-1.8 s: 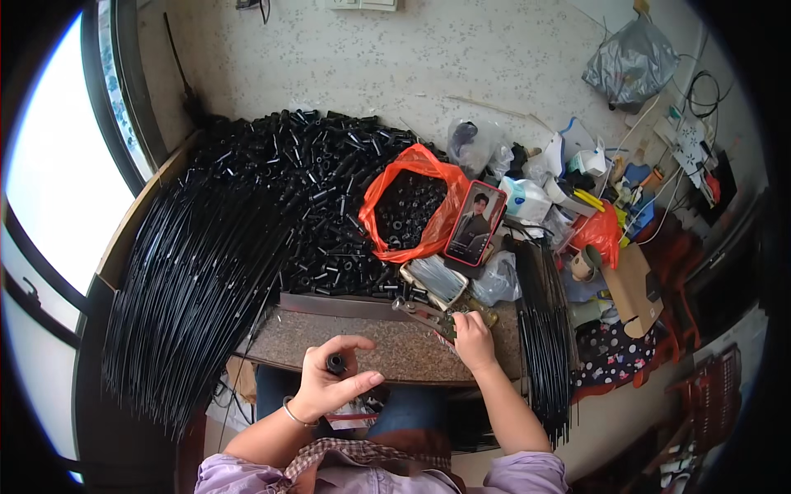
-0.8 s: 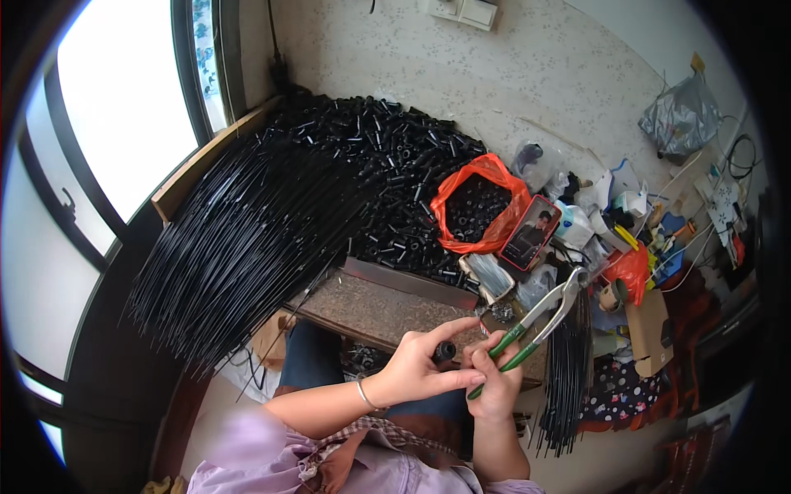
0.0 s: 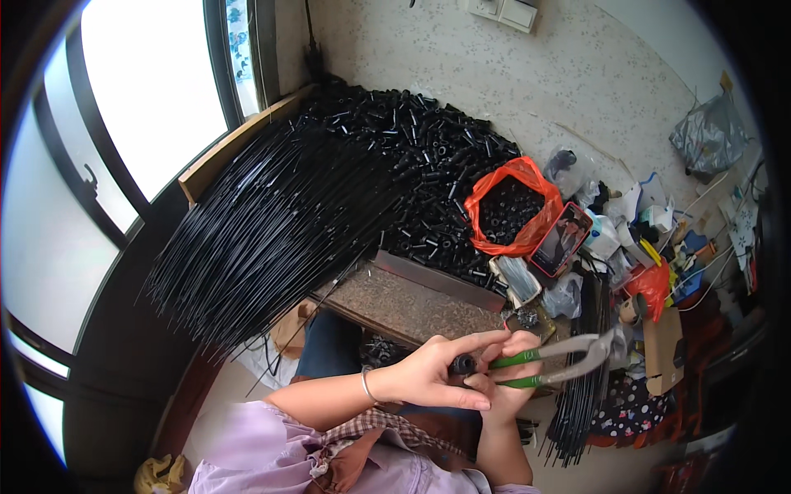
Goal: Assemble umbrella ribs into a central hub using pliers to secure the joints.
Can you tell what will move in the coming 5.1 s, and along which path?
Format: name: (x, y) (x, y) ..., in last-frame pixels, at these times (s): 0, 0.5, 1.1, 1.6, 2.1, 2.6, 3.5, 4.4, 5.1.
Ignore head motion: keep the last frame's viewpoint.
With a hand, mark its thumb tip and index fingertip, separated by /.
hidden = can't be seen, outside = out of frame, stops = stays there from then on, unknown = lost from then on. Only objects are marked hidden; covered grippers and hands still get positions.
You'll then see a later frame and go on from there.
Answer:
green-handled pliers: (559, 362) (458, 395) (472, 383) (458, 380) (483, 340) (490, 336) stops
black umbrella rib assembly with hub: (461, 367) (420, 325) (432, 326) (420, 327) (406, 330) (481, 347) hidden hidden hidden
left hand: (487, 399)/(505, 333) (461, 359)/(460, 316) (467, 339)/(453, 324) (461, 339)/(450, 323) (441, 334)/(446, 326) (307, 233)/(389, 200) (327, 269)/(324, 270) (237, 212)/(235, 211) (251, 173)/(242, 179)
right hand: (473, 371)/(504, 351) (450, 418)/(437, 395) (468, 408)/(472, 380) (448, 403)/(450, 383) (478, 356)/(498, 351) (452, 390)/(473, 350) (591, 376)/(600, 383) (475, 345)/(479, 331) (487, 347)/(486, 336)

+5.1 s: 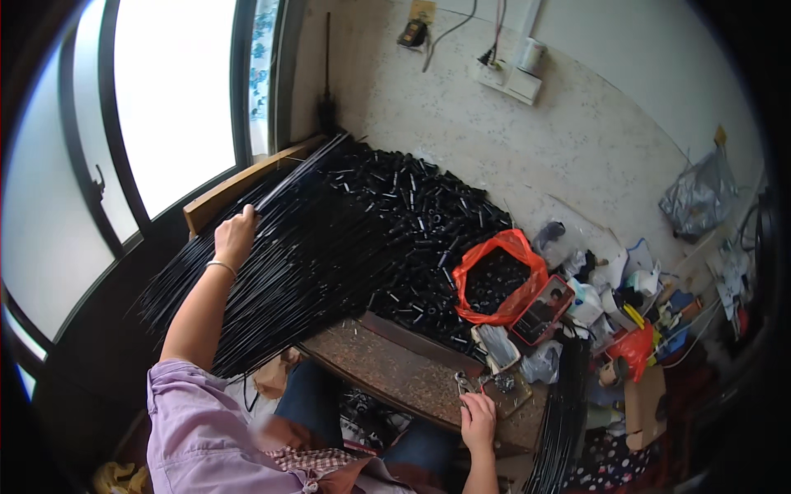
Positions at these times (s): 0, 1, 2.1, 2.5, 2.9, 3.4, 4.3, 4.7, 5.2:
bundle of black umbrella ribs: (272, 195) (457, 272) (444, 395) (421, 380) (423, 376) (416, 368) (432, 362) (441, 353) (431, 355)
left hand: (257, 218)/(247, 222) (472, 300)/(460, 294) (443, 421)/(452, 416) (410, 413)/(423, 402) (394, 420)/(430, 406) (402, 423)/(432, 412) (433, 423)/(446, 419) (437, 415)/(454, 408) (450, 389)/(458, 381)
right hand: (464, 409)/(464, 399) (445, 406)/(465, 384) (465, 394)/(425, 392) (491, 322)/(470, 318) (485, 368)/(446, 366) (468, 376)/(437, 353) (481, 346)/(482, 339) (493, 350)/(497, 351) (475, 396)/(473, 384)

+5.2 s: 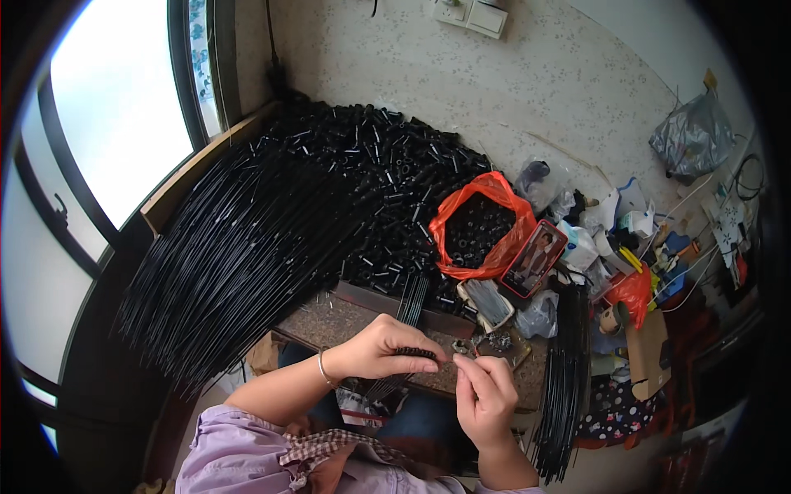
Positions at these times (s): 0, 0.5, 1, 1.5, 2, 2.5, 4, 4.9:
bundle of black umbrella ribs: (405, 331) (399, 342) (399, 340) (395, 338) (399, 333) (405, 328) (381, 368) (382, 365)
left hand: (433, 369)/(441, 358) (434, 391)/(444, 378) (436, 391)/(444, 381) (436, 401)/(445, 385) (430, 401)/(435, 390) (396, 390)/(415, 346) (370, 392)/(396, 360) (370, 399)/(398, 362)
right hand: (463, 371)/(458, 360) (453, 399)/(447, 386) (463, 398)/(457, 387) (465, 394)/(451, 386) (437, 395)/(434, 371) (411, 426)/(403, 414) (424, 312)/(422, 309) (436, 312)/(433, 307)

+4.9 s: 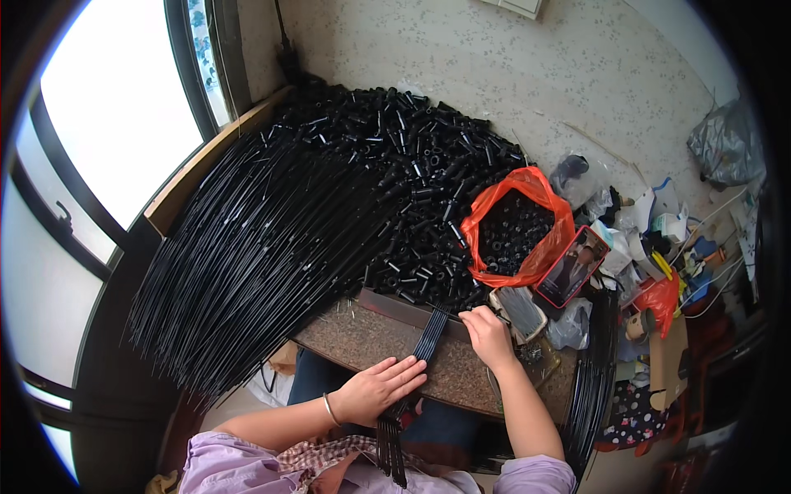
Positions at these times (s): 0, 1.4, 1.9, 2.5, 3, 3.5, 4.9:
bundle of black umbrella ribs: (408, 377) (408, 384) (409, 383) (409, 384) (415, 390) (507, 455) (414, 427)
left hand: (393, 411)/(424, 375) (388, 413)/(423, 380) (390, 413)/(423, 380) (397, 422)/(423, 381) (405, 441)/(427, 392) (444, 437)/(443, 421) (405, 201)/(395, 203)
right hand: (467, 321)/(464, 316) (476, 326)/(471, 323) (464, 323)/(460, 318) (460, 319)/(457, 314) (429, 461)/(410, 438) outside/(627, 443) (444, 379)/(432, 376)

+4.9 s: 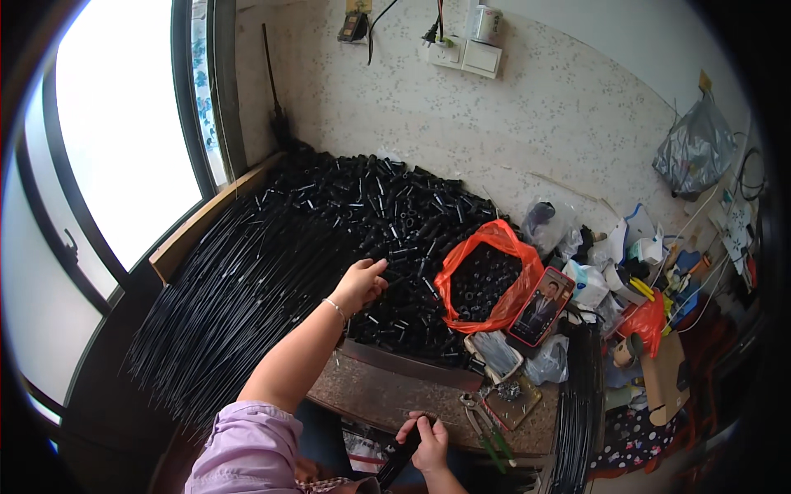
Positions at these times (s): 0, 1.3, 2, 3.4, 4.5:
bundle of black umbrella ribs: (398, 462) (394, 469) (378, 488) stops
black plastic hub: hidden hidden (402, 407) (392, 425) (387, 427)
black plastic sleeve: hidden hidden (386, 402) (354, 417) (356, 422)
thin metal wire: hidden hidden (429, 441) (406, 433) (378, 429)
left hand: (383, 259)/(375, 261) (358, 320)/(351, 317) (411, 408)/(413, 403) (381, 435)/(388, 422) (377, 440)/(381, 432)
right hand: (425, 417)/(413, 416) (422, 432)/(416, 429) (403, 438)/(401, 435) (399, 437)/(405, 430) (393, 443)/(377, 437)

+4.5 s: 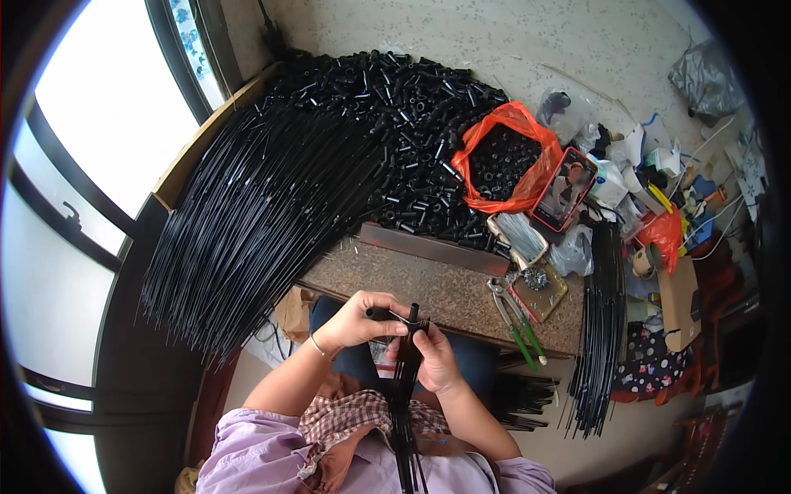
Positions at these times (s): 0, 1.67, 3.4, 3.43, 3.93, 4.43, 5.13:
bundle of black umbrella ribs: (403, 393) (404, 400) (428, 355) (427, 352) (397, 357) (393, 351) (402, 337)
black plastic hub: (414, 317) (413, 328) (461, 317) (461, 314) (418, 347) (412, 343) hidden
black plastic sleeve: (381, 314) (414, 297) (477, 292) (475, 290) (425, 326) (414, 322) (415, 293)
thin metal wire: (404, 320) hidden hidden hidden (436, 355) hidden hidden
left hand: (405, 333)/(408, 323) (415, 317)/(416, 310) (405, 338)/(433, 283) (411, 351)/(436, 287) (414, 368)/(416, 340) (405, 362)/(409, 333) (419, 346)/(423, 322)
right hand: (422, 336)/(404, 331) (417, 342)/(415, 341) (447, 335)/(447, 326) (446, 333)/(447, 325) (413, 361)/(414, 346) (407, 358)/(414, 344) (411, 341)/(425, 330)

